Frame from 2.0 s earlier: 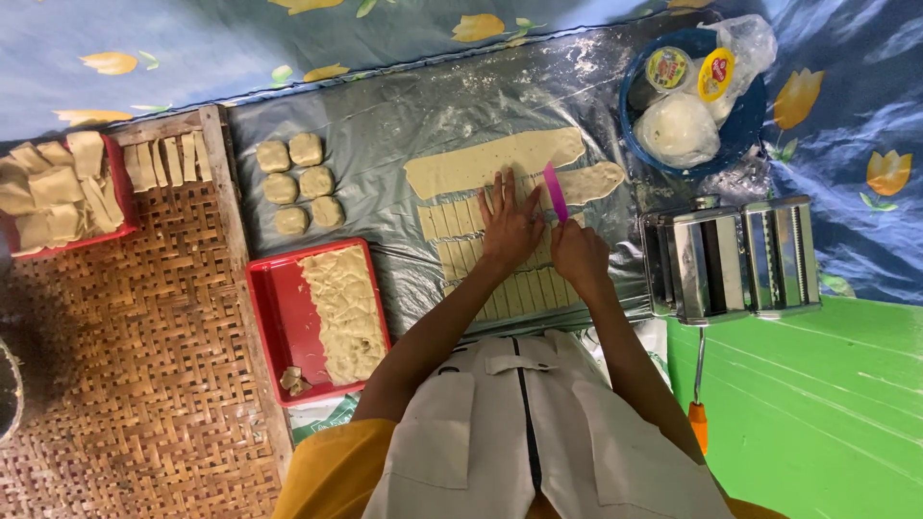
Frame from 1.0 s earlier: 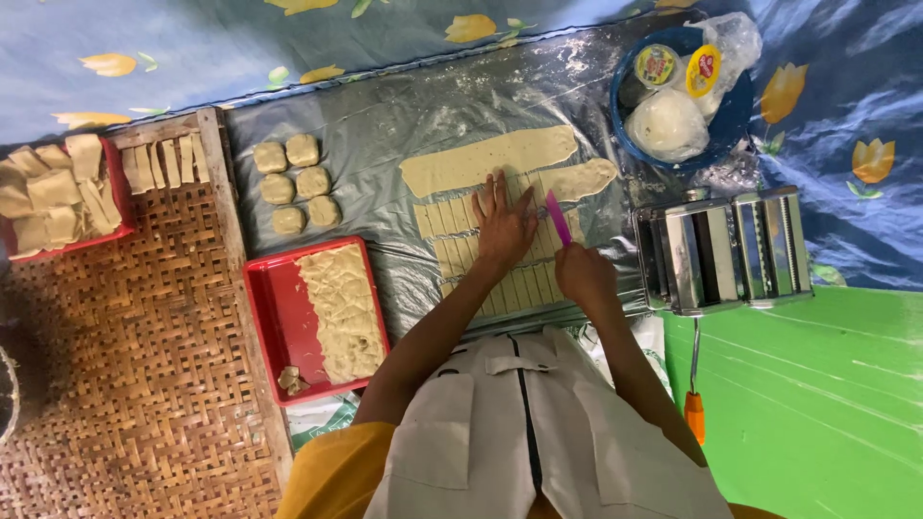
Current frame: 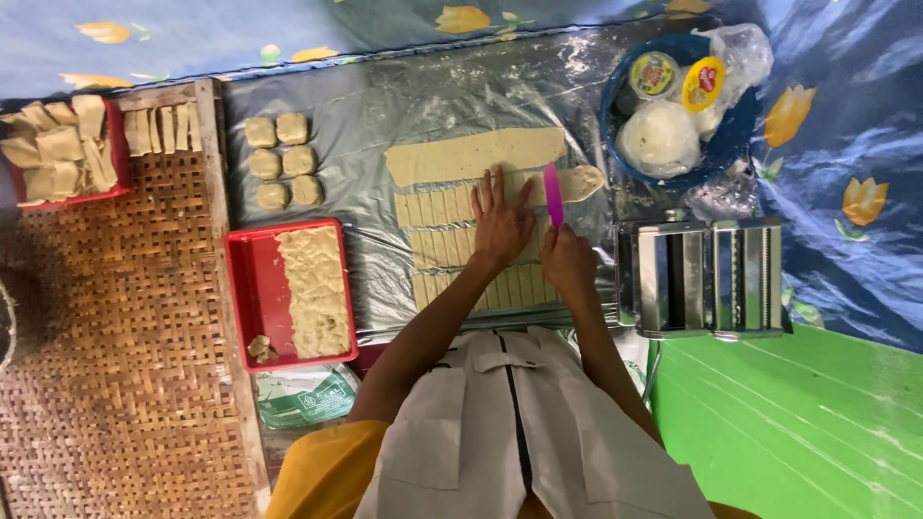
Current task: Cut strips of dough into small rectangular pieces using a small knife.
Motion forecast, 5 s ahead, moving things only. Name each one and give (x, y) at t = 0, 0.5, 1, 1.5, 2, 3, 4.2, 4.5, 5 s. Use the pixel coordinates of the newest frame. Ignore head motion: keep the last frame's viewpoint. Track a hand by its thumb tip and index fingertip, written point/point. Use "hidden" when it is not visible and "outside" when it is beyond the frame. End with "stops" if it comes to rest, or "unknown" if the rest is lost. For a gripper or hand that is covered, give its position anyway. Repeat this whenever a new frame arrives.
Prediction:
pink plastic knife: (555, 205) (552, 205) (550, 206) (551, 208) (551, 224) (549, 205) (561, 206) (558, 205) (558, 216)
right hand: (550, 229)/(556, 242) (550, 230)/(556, 242) (547, 232)/(554, 244) (545, 234)/(554, 246) (547, 251)/(554, 262) (548, 232)/(553, 248) (558, 228)/(564, 242) (553, 228)/(561, 242) (555, 240)/(562, 254)

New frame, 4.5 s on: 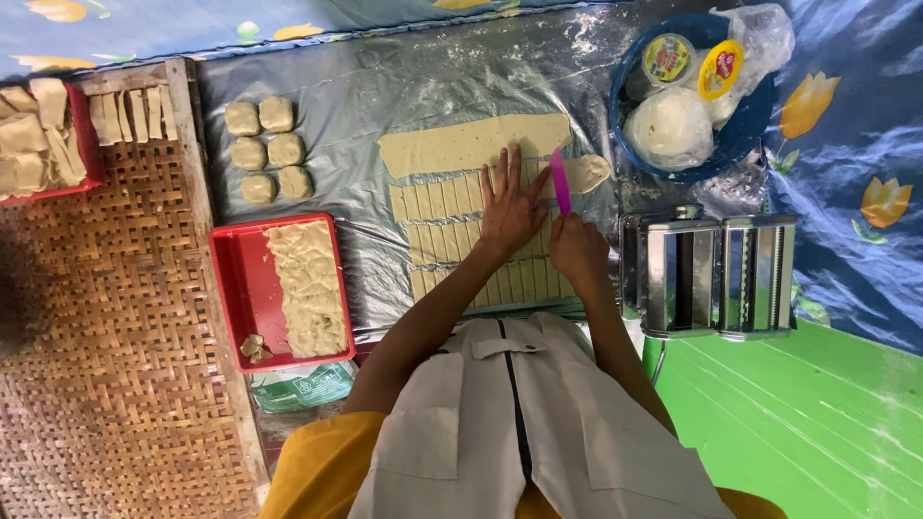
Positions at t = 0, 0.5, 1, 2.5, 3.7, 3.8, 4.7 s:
pink plastic knife: (562, 193) (563, 204) (569, 219) (574, 196) (574, 229) (576, 231) (579, 195)
right hand: (558, 217)/(565, 230) (559, 230)/(567, 243) (566, 243)/(575, 260) (570, 221)/(574, 238) (573, 253)/(578, 269) (575, 254)/(579, 269) (573, 218)/(580, 237)

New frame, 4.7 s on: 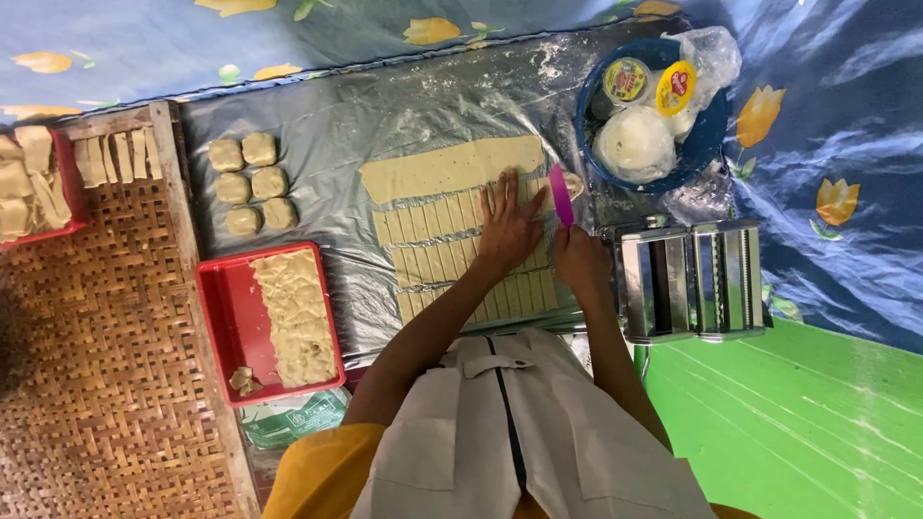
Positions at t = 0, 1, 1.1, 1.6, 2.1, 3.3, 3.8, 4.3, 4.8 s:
pink plastic knife: (562, 205) (567, 227) (567, 232) (579, 241) (585, 205) (583, 225) (582, 251) (591, 271) (616, 283)
rounded dough offcut: (577, 185) (577, 185) (577, 185) (577, 185) (577, 185) (577, 185) (577, 185) (580, 175) (589, 208)
left hand: (538, 225)/(545, 191) (537, 218)/(532, 186) (538, 218)/(533, 186) (538, 223)/(534, 191) (538, 225)/(536, 193) (548, 221)/(549, 191) (561, 199)/(572, 174) (577, 173)/(575, 159) (592, 206)/(592, 202)
right hand: (559, 226)/(566, 244) (567, 251)/(570, 269) (564, 257)/(571, 273) (577, 266)/(580, 279) (580, 228)/(585, 244) (580, 252)/(580, 267) (575, 273)/(575, 290) (580, 306)/(578, 297) (604, 303)/(586, 317)

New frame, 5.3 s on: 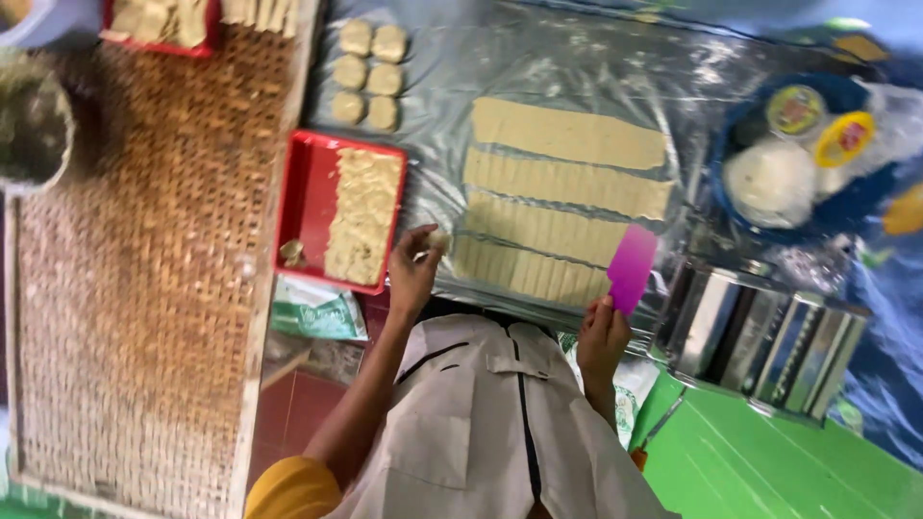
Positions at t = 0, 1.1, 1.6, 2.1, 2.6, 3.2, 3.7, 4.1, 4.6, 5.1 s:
pink plastic knife: (627, 281) (543, 251) (533, 249) (529, 248) (545, 243) (586, 167) (579, 132) (569, 135) (566, 140) (562, 170)
rounded dough offcut: (437, 241) (346, 232) hidden hidden hidden hidden hidden hidden hidden hidden
lump of dough scraps: (291, 252) (372, 226) (391, 224) (372, 226) (377, 226) (364, 232) stops
left hand: (440, 245)/(436, 227) (357, 234)/(345, 228) (381, 232)/(364, 224) (374, 240)/(370, 220) (375, 229)/(380, 224) (503, 190)/(510, 173) (543, 148)/(551, 121) (551, 139)/(557, 110) stops
right hand: (606, 299)/(586, 312) (535, 273)/(526, 290) (526, 272)/(520, 288) (525, 269)/(518, 286) (537, 267)/(530, 283) (574, 188)/(577, 203) (572, 153)/(573, 166) (559, 154)/(563, 169) (556, 160)/(557, 177) (548, 192)/(553, 205)

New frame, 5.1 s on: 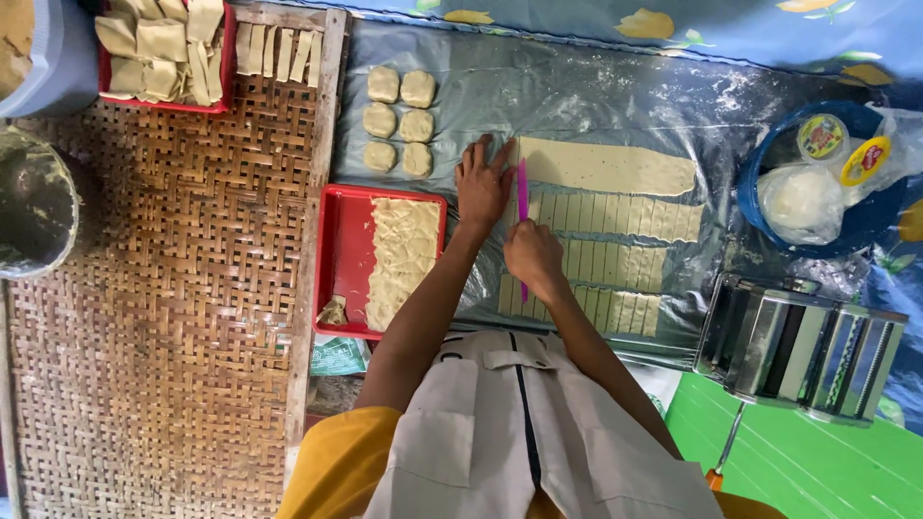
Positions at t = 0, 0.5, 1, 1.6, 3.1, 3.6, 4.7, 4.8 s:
pink plastic knife: (524, 205) (542, 211) (577, 209) (547, 219) (525, 258) (517, 262) (586, 226) (589, 207)
lump of dough scraps: (333, 310) (333, 310) (333, 310) hidden (360, 289) (363, 288) (357, 303) (357, 303)
thin dough trimming: (513, 153) (514, 157) (473, 183) (343, 285) hidden hidden hidden hidden
left hand: (511, 170)/(511, 142) (513, 172)/(511, 152) (476, 191)/(470, 184) (356, 277)/(351, 275) (367, 295)/(351, 287) (372, 284)/(354, 278) (449, 242)/(440, 223) (486, 231)/(486, 213)
right hand: (514, 230)/(520, 239) (530, 240)/(528, 256) (573, 243)/(557, 254) (545, 255)/(534, 265) (524, 287)/(516, 298) (518, 293)/(511, 304) (580, 248)/(575, 253) (583, 230)/(576, 236)

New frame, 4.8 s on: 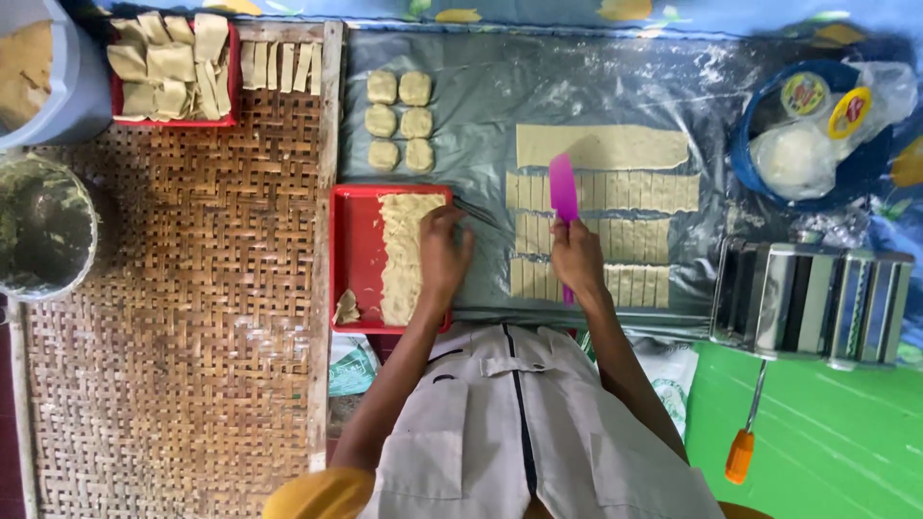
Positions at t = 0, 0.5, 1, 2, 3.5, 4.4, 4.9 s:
pink plastic knife: (564, 200) (537, 162) (534, 160) (528, 167) (543, 194) (545, 169) (539, 169)
left hand: (467, 231)/(464, 214) (513, 177)/(515, 153) (516, 168)/(516, 140) (516, 170)/(520, 141) (519, 174)/(523, 140) (533, 176)/(532, 144) (529, 181)/(532, 147)
right hand: (560, 223)/(555, 229) (534, 184)/(539, 193) (531, 182)/(536, 191) (523, 192)/(532, 196) (540, 216)/(542, 228) (536, 189)/(544, 200) (526, 202)/(537, 205)

